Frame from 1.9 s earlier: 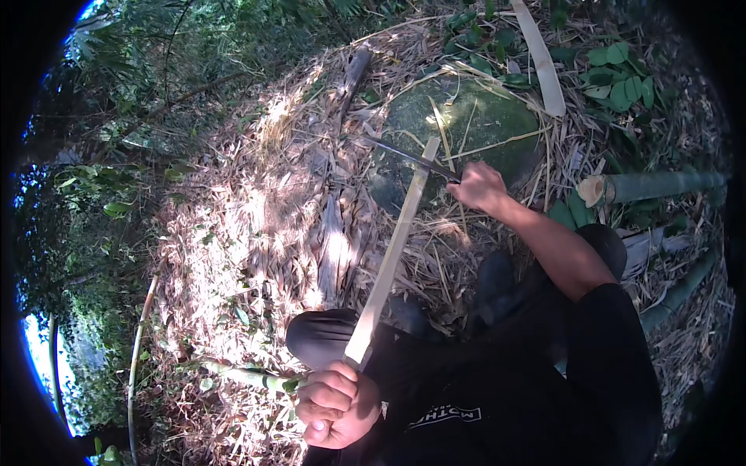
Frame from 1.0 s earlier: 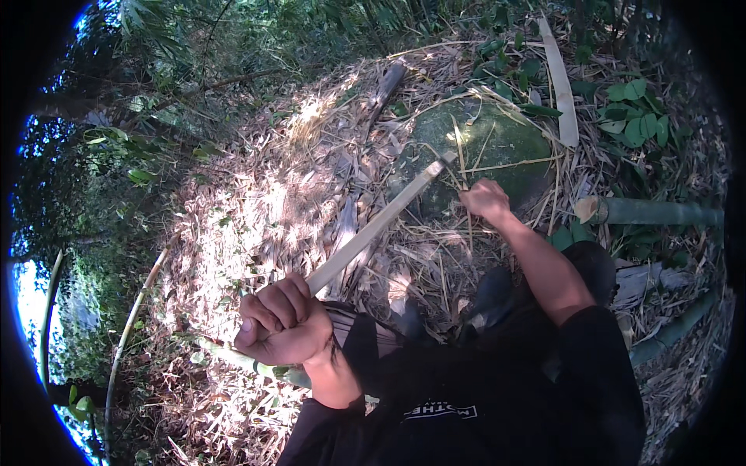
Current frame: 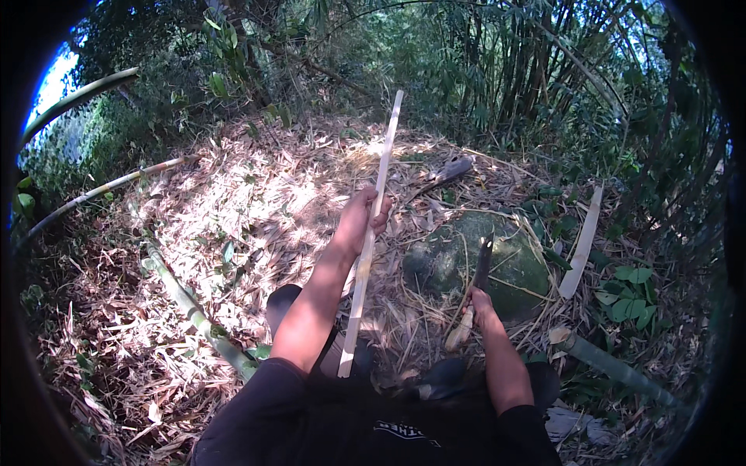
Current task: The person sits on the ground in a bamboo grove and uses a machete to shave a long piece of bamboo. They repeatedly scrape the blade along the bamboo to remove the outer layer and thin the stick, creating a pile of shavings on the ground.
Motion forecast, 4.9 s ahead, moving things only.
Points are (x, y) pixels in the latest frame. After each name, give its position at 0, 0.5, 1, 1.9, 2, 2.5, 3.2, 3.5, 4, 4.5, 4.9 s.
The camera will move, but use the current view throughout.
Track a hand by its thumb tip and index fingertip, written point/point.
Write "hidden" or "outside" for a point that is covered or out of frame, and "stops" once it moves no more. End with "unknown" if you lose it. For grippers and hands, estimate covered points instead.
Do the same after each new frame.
long split bamboo strip: (373, 227) (345, 259) (342, 266) (380, 358) (374, 363) (374, 360) (357, 327) (289, 278) (263, 279) (249, 283) (246, 280)
machete with wooden handle: (481, 274) (484, 270) (481, 271) (482, 273) (479, 273) (483, 276) (480, 276) (473, 274) (478, 272) (480, 272) (472, 285)
left hand: (373, 190)/(382, 197) (349, 201)/(365, 210) (349, 209)/(360, 218) (410, 320)/(422, 330) (403, 328)/(412, 335) (383, 335)/(399, 341) (348, 329)/(367, 322) (300, 275)/(294, 259) (260, 269)/(257, 259) (258, 277)/(237, 275) (258, 276)/(238, 276)
right hand: (469, 287)/(467, 293) (471, 284)/(469, 290) (469, 288)/(467, 292) (468, 293)/(465, 298) (467, 289)/(464, 297) (467, 294)/(466, 300) (467, 291)/(465, 299) (464, 292)/(462, 300) (465, 294)/(464, 299) (468, 293)/(467, 301) (468, 315)/(480, 314)

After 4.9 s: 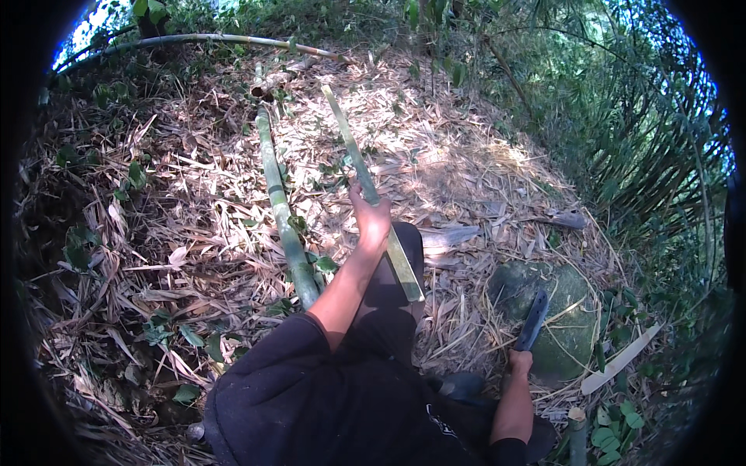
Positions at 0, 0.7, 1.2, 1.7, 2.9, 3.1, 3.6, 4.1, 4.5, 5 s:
long split bamboo strip: (371, 193) (438, 205) (521, 283) (482, 266) (407, 280) (412, 277) (431, 271) (441, 275) (437, 280) (437, 285)
left hand: (386, 198)/(364, 185) (459, 245)/(442, 233) (466, 238)/(465, 248) (437, 178)/(443, 189) (379, 117)/(376, 131) (377, 122)/(376, 136) (382, 127)/(380, 144) (429, 153)/(436, 155) (428, 165)/(434, 167) (431, 169)/(434, 172)
right hand: (510, 349)/(518, 355) (463, 316)/(472, 299) (500, 334)/(497, 343) (464, 359)/(466, 368) (426, 375)/(426, 395) (439, 372)/(435, 385) (459, 369)/(467, 380) (454, 370)/(434, 396) (453, 366)/(432, 390) (443, 364)/(426, 380)

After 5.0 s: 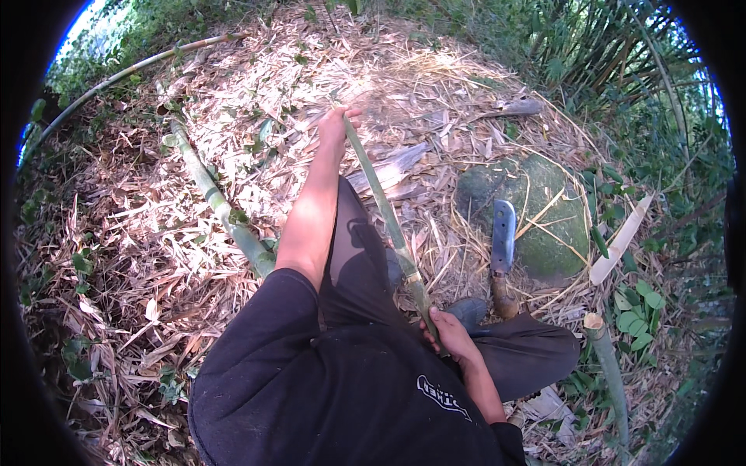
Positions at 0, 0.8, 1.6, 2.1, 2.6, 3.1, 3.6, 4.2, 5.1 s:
long split bamboo strip: (393, 226) (494, 160) (485, 166) (476, 183) stops
machete with wooden handle: (502, 245) (502, 245) (518, 237) (538, 185) (526, 178) (526, 184) (533, 194) (530, 188) (522, 179)
left hand: (343, 107)/(348, 109) (493, 157)/(490, 158) (499, 171)/(490, 166) (483, 184)/(474, 182) (486, 189)/(478, 186) (485, 191)/(477, 189) (477, 192)/(465, 184) (482, 191)/(472, 187) (484, 190)/(473, 190)
right hand: (432, 307)/(421, 328) (470, 246)/(466, 253) (501, 276)/(507, 278) (533, 217)/(541, 222) (527, 211)/(536, 213) (527, 214)/(536, 214) (522, 220)/(523, 224) (525, 222)/(532, 226) (526, 214)/(532, 215)

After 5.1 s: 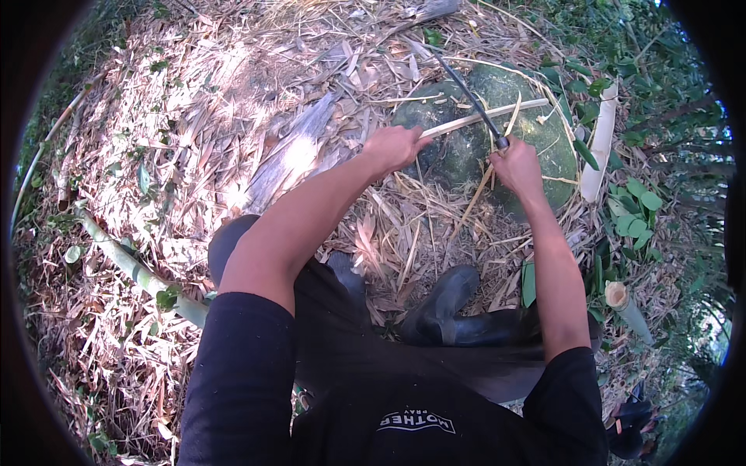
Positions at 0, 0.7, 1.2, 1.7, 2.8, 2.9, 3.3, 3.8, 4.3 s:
machete with wooden handle: (478, 107) (496, 119) (493, 114) (493, 118) (495, 118) (488, 116) (483, 111) (474, 107) (490, 81)
right hand: (497, 154)/(504, 152) (488, 165)/(492, 170) (495, 159)/(497, 165) (489, 163)/(493, 168) (502, 167)/(509, 164) (499, 167)/(507, 164) (499, 159)/(509, 155) (492, 157)/(502, 152) (491, 132)/(502, 127)

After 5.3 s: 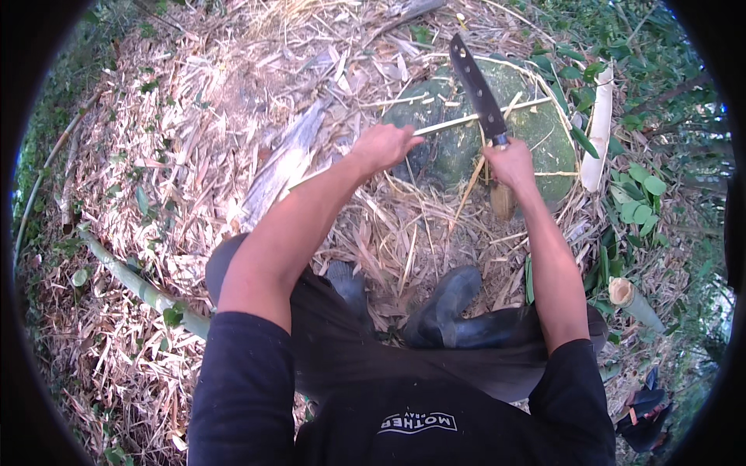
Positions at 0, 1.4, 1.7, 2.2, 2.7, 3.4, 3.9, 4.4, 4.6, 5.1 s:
long split bamboo strip: (416, 133) (403, 132) (406, 139) (404, 138) (402, 139) (411, 135) (410, 136) (412, 134) (407, 140) (407, 133)
machete with wooden handle: (484, 100) (467, 106) (476, 110) (463, 82) (468, 77) (451, 108) (460, 117) (463, 111) (461, 109) (472, 81)
right hand: (490, 148)/(495, 146) (482, 161)/(490, 160) (487, 164)/(496, 160) (475, 139)/(487, 135) (482, 139)/(493, 138) (478, 152)/(488, 148) (478, 150)/(488, 145) (476, 147)/(487, 143) (480, 159)/(489, 155) (484, 140)/(495, 134)

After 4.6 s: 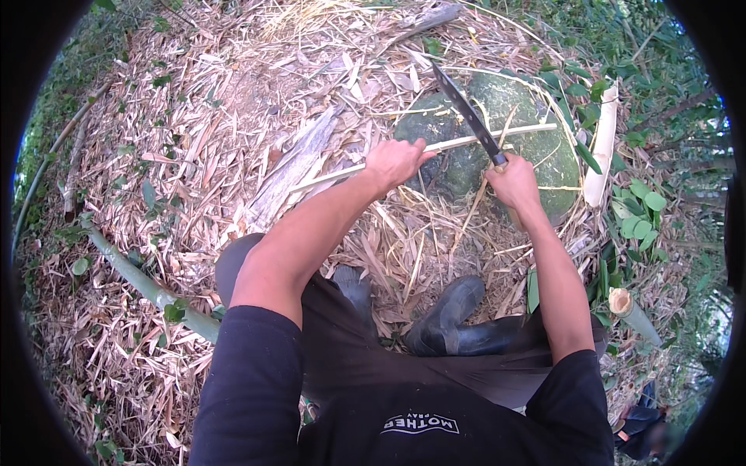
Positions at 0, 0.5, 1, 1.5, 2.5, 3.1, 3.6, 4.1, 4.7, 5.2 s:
long split bamboo strip: (422, 150) (423, 143) (424, 146) (395, 160) (391, 160) (392, 165) (415, 184) (420, 246) (425, 251) (430, 241)
machete with wooden handle: (476, 123) (488, 97) (489, 99) (506, 111) (497, 121) (490, 130) (547, 146) (586, 168) (484, 136) (492, 131)
left hand: (435, 155)/(415, 151) (438, 145)/(417, 147) (441, 149)/(420, 148) (444, 150)/(422, 149) (436, 150)/(410, 157) (429, 120)/(431, 147) (420, 126)/(432, 131) (436, 188)/(452, 204) (446, 193)/(454, 213) (457, 187)/(466, 198)
right hand: (492, 172)/(500, 170) (497, 155)/(508, 149) (501, 161)/(508, 159) (501, 162)/(508, 166) (496, 173)/(503, 174) (496, 177)/(503, 175) (561, 194)/(563, 199) (575, 195)/(574, 201) (474, 194)/(478, 191) (481, 179)/(484, 182)

